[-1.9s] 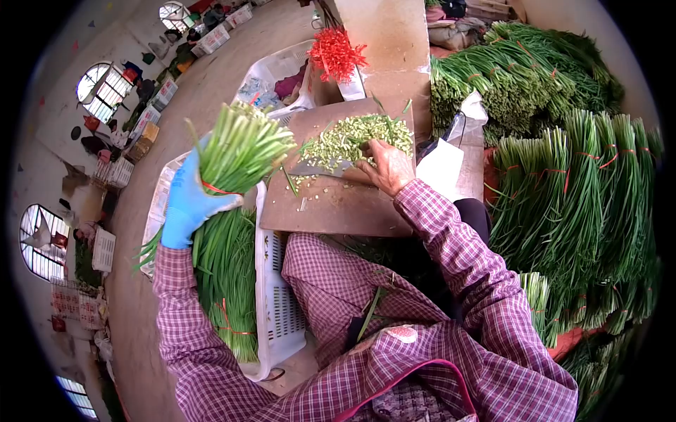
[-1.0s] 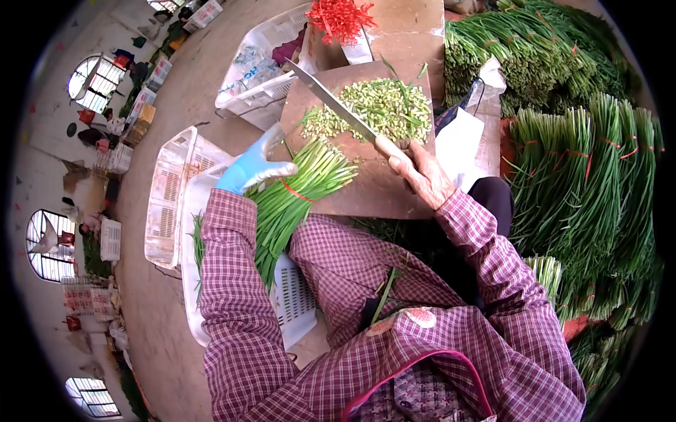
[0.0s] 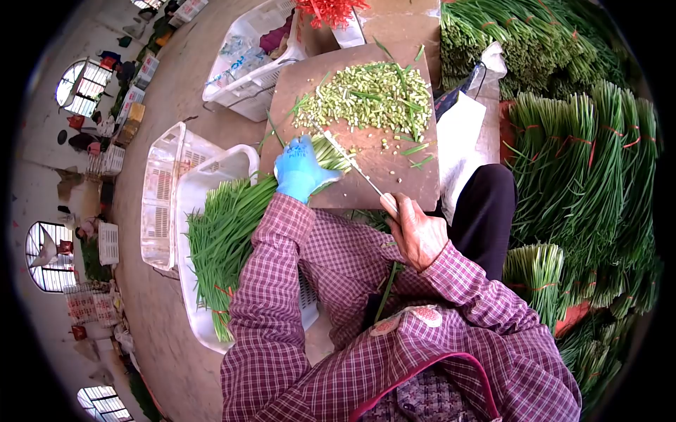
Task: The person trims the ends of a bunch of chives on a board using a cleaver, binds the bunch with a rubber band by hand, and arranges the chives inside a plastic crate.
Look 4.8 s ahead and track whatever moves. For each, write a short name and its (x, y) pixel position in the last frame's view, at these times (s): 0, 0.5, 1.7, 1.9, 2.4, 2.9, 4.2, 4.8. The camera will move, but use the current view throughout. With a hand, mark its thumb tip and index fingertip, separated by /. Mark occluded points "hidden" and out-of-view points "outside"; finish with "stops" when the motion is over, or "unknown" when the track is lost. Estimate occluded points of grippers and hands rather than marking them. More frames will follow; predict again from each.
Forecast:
bunch of chives with red tie: (269, 192) (272, 189) (265, 194) (271, 194) (268, 208) (249, 231) (209, 222) (209, 213)
cleaver with wooden handle: (361, 173) (358, 168) (347, 155) (352, 150) (352, 142) (352, 134) stops
left hand: (339, 177)/(306, 146) (342, 180)/(311, 146) (338, 177)/(309, 145) (343, 179)/(313, 144) (298, 226)/(291, 209) (244, 251)/(277, 209) (200, 245)/(216, 181) (213, 230)/(219, 183)
right hand: (392, 223)/(396, 197) (389, 216)/(400, 203) (369, 177)/(375, 165) (386, 182)/(390, 169) (316, 181)/(280, 137) (276, 224)/(237, 213) (370, 242)/(363, 215) (359, 269)/(333, 249)

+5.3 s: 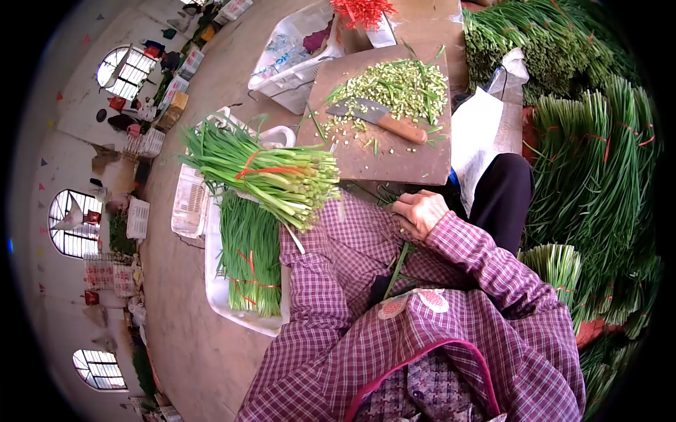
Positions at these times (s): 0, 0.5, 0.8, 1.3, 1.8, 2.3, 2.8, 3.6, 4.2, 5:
bunch of chives with red tie: (254, 171) (263, 176) (260, 177) (260, 185) (264, 174) (264, 169) stops
left hand: (251, 194)/(258, 158) (254, 202)/(259, 166) (256, 205)/(259, 170) (239, 200)/(245, 167) (232, 186)/(254, 150) (234, 189)/(255, 153) (229, 189)/(259, 154) (237, 193)/(260, 155) (238, 194)/(255, 150) unknown
right hand: (396, 216)/(391, 210) (332, 194)/(346, 181) (321, 188)/(328, 178) (368, 178)/(365, 147) (352, 186)/(361, 174) (327, 182)/(332, 171) (337, 170)/(345, 151) (301, 195)/(332, 178) (323, 173)/(326, 156) (330, 168)/(337, 145)

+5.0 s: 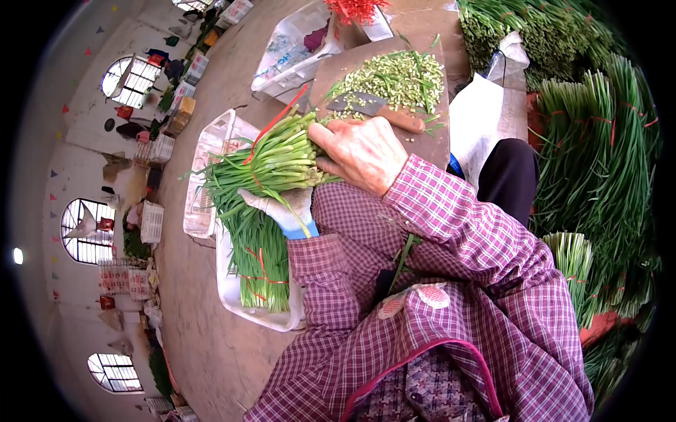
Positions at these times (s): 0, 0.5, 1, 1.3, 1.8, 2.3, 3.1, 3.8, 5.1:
bunch of chives with red tie: (264, 165) (265, 167) (254, 180) (254, 181) (248, 181) (239, 186) (232, 190) (234, 188) (237, 183)
right hand: (322, 162)/(327, 139) (370, 129)/(371, 117) (319, 200)/(319, 184) (315, 217)/(318, 205) (333, 193)/(346, 178) (328, 185)/(348, 180) (327, 187)/(325, 176) (333, 193)/(329, 180) (330, 178)/(328, 169)

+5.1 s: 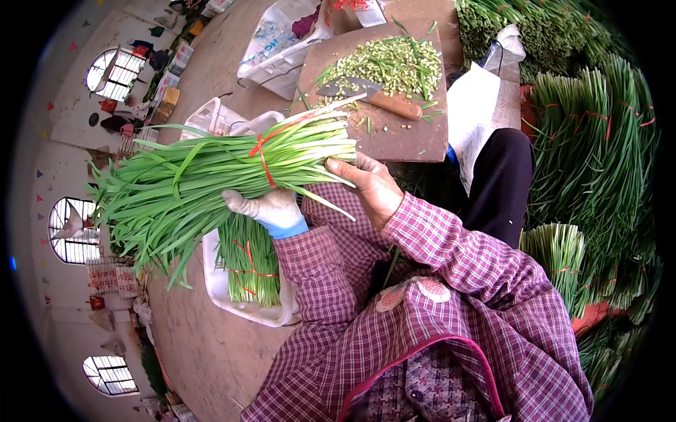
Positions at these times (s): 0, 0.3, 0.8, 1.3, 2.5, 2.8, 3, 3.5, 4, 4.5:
bunch of chives with red tie: (224, 172) (224, 172) (218, 193) (223, 186) (227, 180) (225, 178) (228, 177) (229, 176) (235, 179) (236, 196)
left hand: (222, 195)/(226, 151) (218, 193)/(225, 152) (196, 221)/(199, 182) (204, 209)/(218, 166) (212, 210)/(218, 162) (210, 211)/(219, 165) (214, 206)/(225, 162) (214, 202)/(227, 160) (207, 208)/(218, 168) (229, 194)/(242, 168)
right hand: (327, 164)/(322, 155) (325, 167)/(321, 158) (374, 180)/(382, 182) (338, 185)/(340, 170) (312, 158)/(317, 141) (300, 178)/(296, 157) (296, 182)/(294, 160) (294, 182)/(291, 159) (399, 102)/(404, 94) (368, 176)/(384, 167)

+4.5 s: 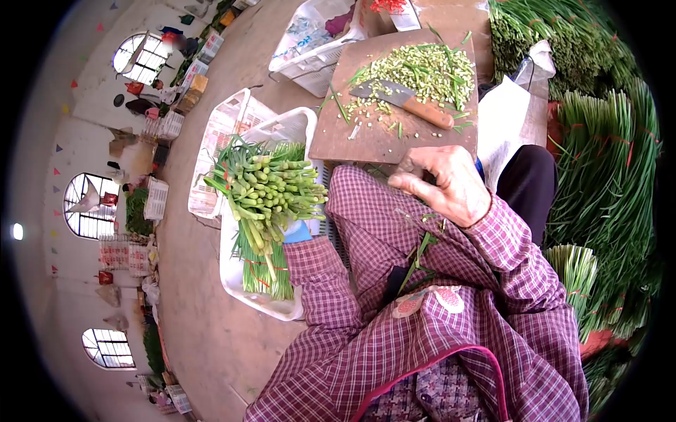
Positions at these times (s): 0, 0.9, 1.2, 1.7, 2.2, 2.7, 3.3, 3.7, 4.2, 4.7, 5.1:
bunch of chives with red tie: (262, 188) (270, 179) (269, 179) (263, 184) (252, 185) (252, 178) (258, 136) (285, 132) (303, 167) (318, 177) (321, 178)
left hand: (255, 186)/(270, 161) (267, 168)/(281, 146) (265, 167)/(280, 146) (266, 168)/(282, 144) (264, 169)/(283, 144) (261, 171)/(283, 143) (268, 177)/(276, 162) (289, 192)/(282, 176) (287, 218)/(283, 204) (306, 226)/(301, 212) (310, 226)/(303, 211)
right hand: (400, 182)/(415, 174) (341, 194)/(363, 173) (337, 189)/(353, 164) (388, 166)/(392, 153) (358, 220)/(355, 204) (370, 226)/(348, 202) (345, 193)/(360, 137) (301, 145)/(316, 118) (351, 164)/(352, 155) (348, 139)/(352, 126) (343, 136)/(349, 122)

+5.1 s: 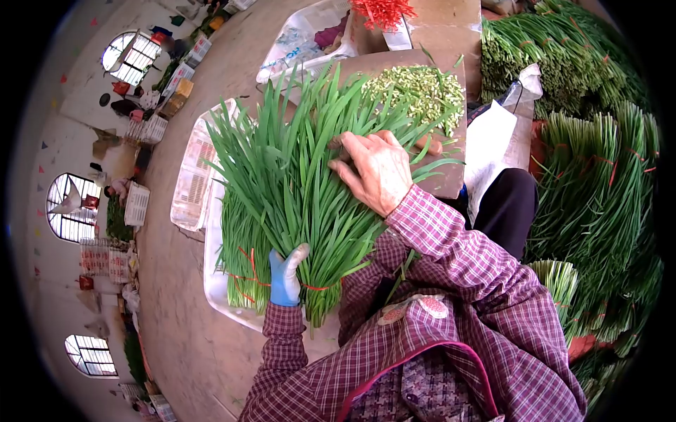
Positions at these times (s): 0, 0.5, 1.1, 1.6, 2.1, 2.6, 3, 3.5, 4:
left hand: (302, 249)/(293, 233) (302, 249)/(296, 234) (282, 247)/(278, 231) (290, 245)/(284, 228) (295, 240)/(291, 226) (291, 243)/(291, 230) (297, 240)/(297, 229) (299, 236)/(300, 223) (288, 239)/(295, 226)
right hand: (339, 165)/(345, 151) (338, 154)/(347, 151) (346, 223)/(350, 194) (378, 182)/(383, 167) (326, 208)/(307, 193) (314, 202)/(317, 189) (306, 221)/(317, 196) (313, 216)/(316, 204) (302, 267)/(297, 256)

